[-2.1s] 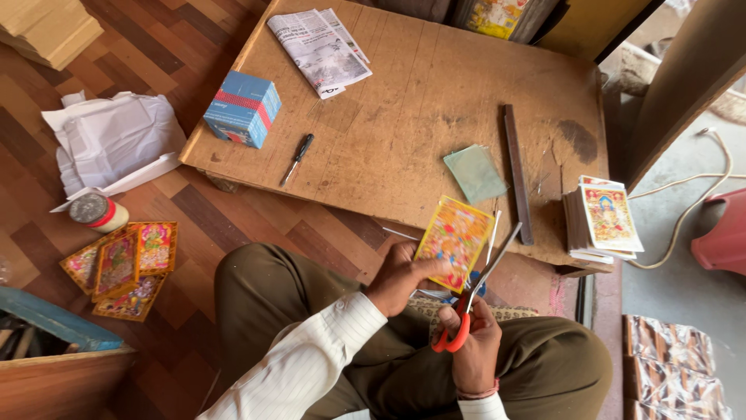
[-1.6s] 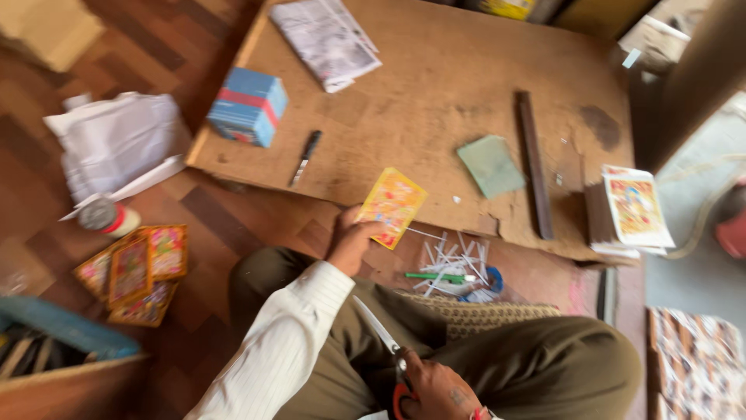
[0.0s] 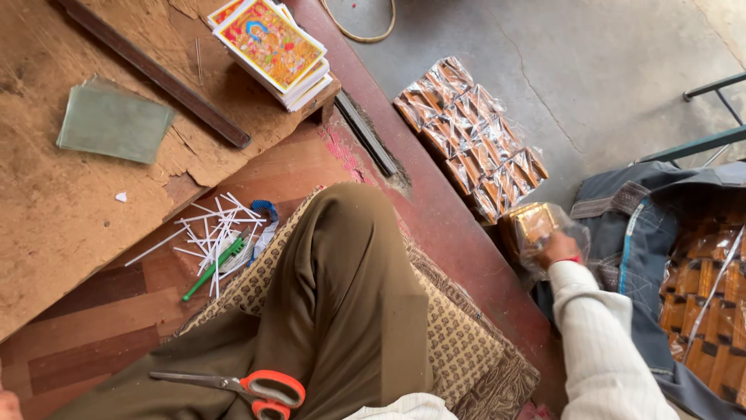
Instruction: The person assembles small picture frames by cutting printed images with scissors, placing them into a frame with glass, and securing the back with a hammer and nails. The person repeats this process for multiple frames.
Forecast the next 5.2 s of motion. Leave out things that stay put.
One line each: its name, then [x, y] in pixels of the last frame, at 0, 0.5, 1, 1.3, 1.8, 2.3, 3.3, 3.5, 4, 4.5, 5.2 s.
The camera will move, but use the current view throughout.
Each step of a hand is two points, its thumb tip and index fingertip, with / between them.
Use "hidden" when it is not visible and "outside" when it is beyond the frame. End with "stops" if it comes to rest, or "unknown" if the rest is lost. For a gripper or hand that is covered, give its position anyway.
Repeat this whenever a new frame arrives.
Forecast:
small orange picture frame: hidden hidden [593, 129] [198, 309] [100, 275] [135, 251] [29, 273] [39, 269] [41, 267] [47, 267] [51, 264]
orange frame backing with stand: hidden hidden [597, 132] [215, 291] [120, 260] [122, 256] [151, 162] [78, 124] outside stops
clear glass pane: [114, 123] [114, 123] [114, 123] [114, 123] [114, 123] [114, 123] [114, 123] [114, 123] [114, 123] [105, 132] [74, 117]
right hand: [529, 248]/[541, 238] [554, 247]/[568, 241] [616, 153]/[605, 148] [215, 267]/[229, 267] [139, 249]/[137, 248] [143, 228]/[143, 232] [160, 189]/[158, 181] [77, 154]/[78, 147] [106, 173]/[78, 126] [120, 181]/[101, 145] [84, 175]/[85, 161]

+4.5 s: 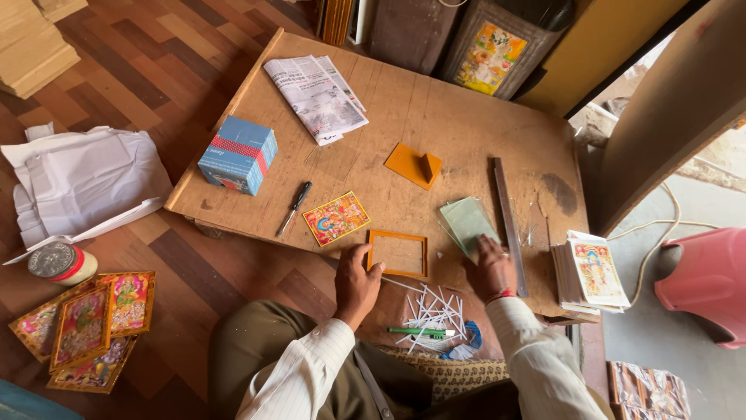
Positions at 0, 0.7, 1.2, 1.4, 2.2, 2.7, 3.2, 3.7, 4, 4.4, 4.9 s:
clear glass pane: [470, 225] [515, 229] [453, 293] [451, 295] [443, 305] hidden hidden hidden [420, 312] [450, 317] hidden
left hand: [381, 265]/[368, 246] [416, 263]/[404, 244] [446, 270]/[480, 260] [463, 321]/[498, 302] [438, 289]/[472, 289] [453, 302]/[488, 299] [471, 328]/[504, 319] [470, 331]/[502, 309] [406, 268]/[461, 264] [428, 280]/[440, 249] [447, 336]/[477, 322]
right hand: [463, 254]/[477, 234] [521, 262]/[515, 253] outside/[458, 339] [461, 323]/[508, 263] [446, 336]/[479, 293] [474, 313]/[505, 281] [478, 364]/[530, 294] [483, 325]/[552, 265] [411, 405]/[438, 360] [471, 378]/[470, 357] [456, 337]/[509, 273]

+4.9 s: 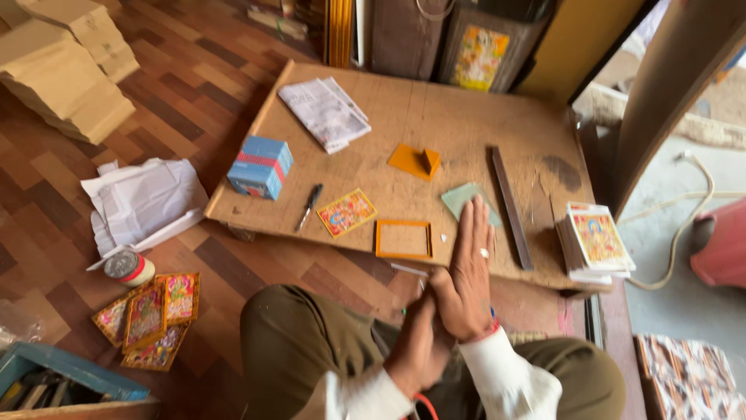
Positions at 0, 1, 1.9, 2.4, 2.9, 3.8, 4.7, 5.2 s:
clear glass pane: hidden hidden [384, 277] [444, 225] [409, 238] stops
left hand: [429, 283]/[460, 274] [422, 294]/[443, 283] [344, 231]/[392, 226] [364, 223]/[348, 201] [380, 248]/[369, 205] [377, 249]/[382, 232] [386, 251]/[387, 219] [393, 250]/[394, 221]
right hand: [423, 270]/[463, 214] [406, 292]/[449, 235] [408, 349]/[424, 324] [458, 228]/[456, 228] [438, 236]/[436, 237] [428, 241]/[434, 234] [428, 244]/[424, 235] [438, 263]/[435, 250]

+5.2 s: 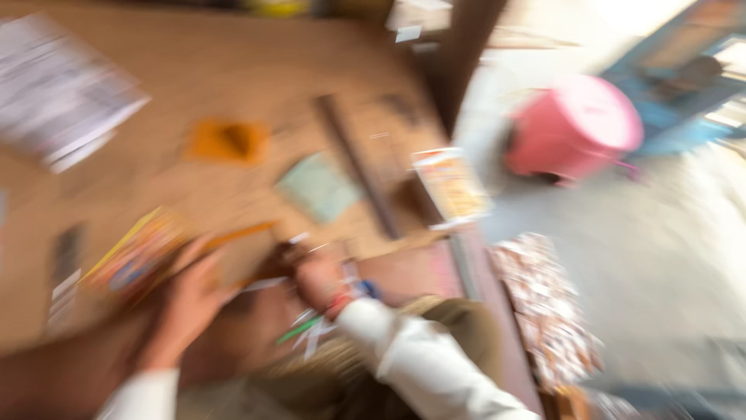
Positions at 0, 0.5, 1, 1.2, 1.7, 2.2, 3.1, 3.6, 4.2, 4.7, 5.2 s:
small orange picture frame: [242, 257] [252, 254] [224, 265] stops
long dark wooden ruler: [359, 167] [359, 167] [359, 167] [354, 161] [323, 148] [265, 228] [270, 236] stops
green glass cutter: [300, 329] [300, 329] [300, 329] [300, 329] [300, 329] [300, 329] [300, 329] [337, 302] [405, 252] [355, 271] [308, 291]
left hand: [235, 287]/[222, 248] [230, 273]/[224, 252] [263, 268]/[266, 253] [268, 275]/[264, 251] [260, 262]/[256, 243] [268, 265]/[250, 225] [281, 281]/[259, 231] stops
right hand: [301, 270]/[292, 255] [290, 271]/[274, 260] [354, 220]/[353, 202] [377, 221]/[392, 215] [342, 254]/[341, 243] [288, 313]/[297, 303] [329, 311]/[324, 306] [341, 308]/[325, 297] [373, 252]/[372, 259] [341, 261]/[333, 254] [300, 288]/[297, 267]

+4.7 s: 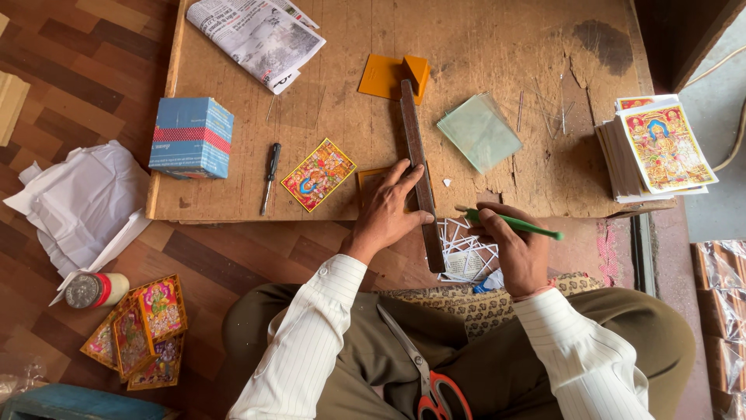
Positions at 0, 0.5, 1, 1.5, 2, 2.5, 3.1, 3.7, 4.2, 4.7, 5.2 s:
long dark wooden ruler: [421, 176] [420, 176] [419, 176] [420, 176] [420, 176] [419, 176] [427, 155] [432, 142] [426, 141] stops
green glass cutter: [511, 223] [459, 231] [450, 177] [452, 165] [442, 149] [458, 218] [462, 211] [479, 198] [483, 209] [448, 233] [443, 227]
left hand: [430, 221]/[418, 165] [427, 219]/[417, 167] [429, 222]/[418, 167] [429, 221]/[419, 165] [430, 221]/[418, 165] [430, 219]/[416, 166] [408, 215]/[405, 161] [406, 212]/[404, 151] [412, 200]/[417, 171] [405, 189]/[417, 180] [406, 188]/[416, 181]
right hand: [492, 211]/[484, 203] [444, 229]/[445, 208] [434, 176]/[435, 167] [435, 164]/[435, 156] [434, 157]/[429, 160] [440, 215]/[439, 213] [452, 219]/[462, 207] [446, 209]/[445, 206] [453, 202]/[445, 204] [438, 204]/[438, 194] [439, 204]/[442, 199]

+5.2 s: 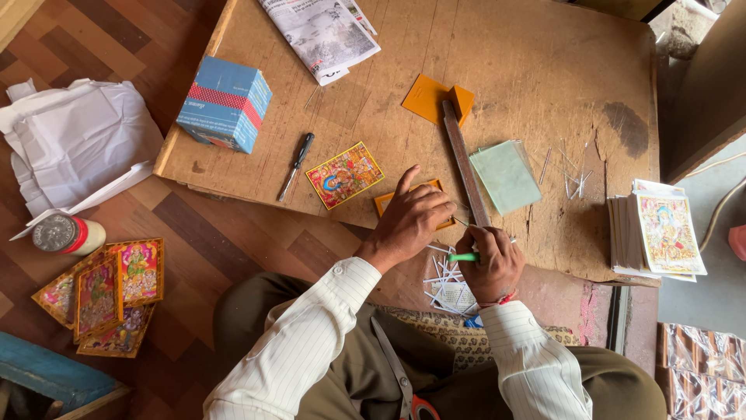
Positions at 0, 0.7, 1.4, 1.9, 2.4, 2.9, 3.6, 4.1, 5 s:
small orange picture frame: [414, 208] [429, 205] [442, 216] [434, 219] [434, 218] [433, 215] [426, 211] stops
green glass cutter: [464, 257] [513, 249] [535, 240] [485, 260] [484, 254] [458, 241] [466, 235] [464, 234] [493, 244]
left hand: [439, 211]/[450, 207] [458, 226]/[472, 211] [417, 229]/[418, 232] [413, 218]/[408, 200] [415, 218]/[410, 198] [414, 216]/[407, 194] [407, 213]/[410, 172] [406, 214]/[411, 184] [426, 226]/[426, 186]
right hand: [467, 235]/[472, 230] [502, 229]/[492, 227] [517, 224]/[508, 212] [461, 249]/[459, 241] [455, 248]/[456, 238] [436, 249]/[459, 221] [444, 250]/[456, 218] [441, 245]/[454, 218] [477, 255]/[491, 252]

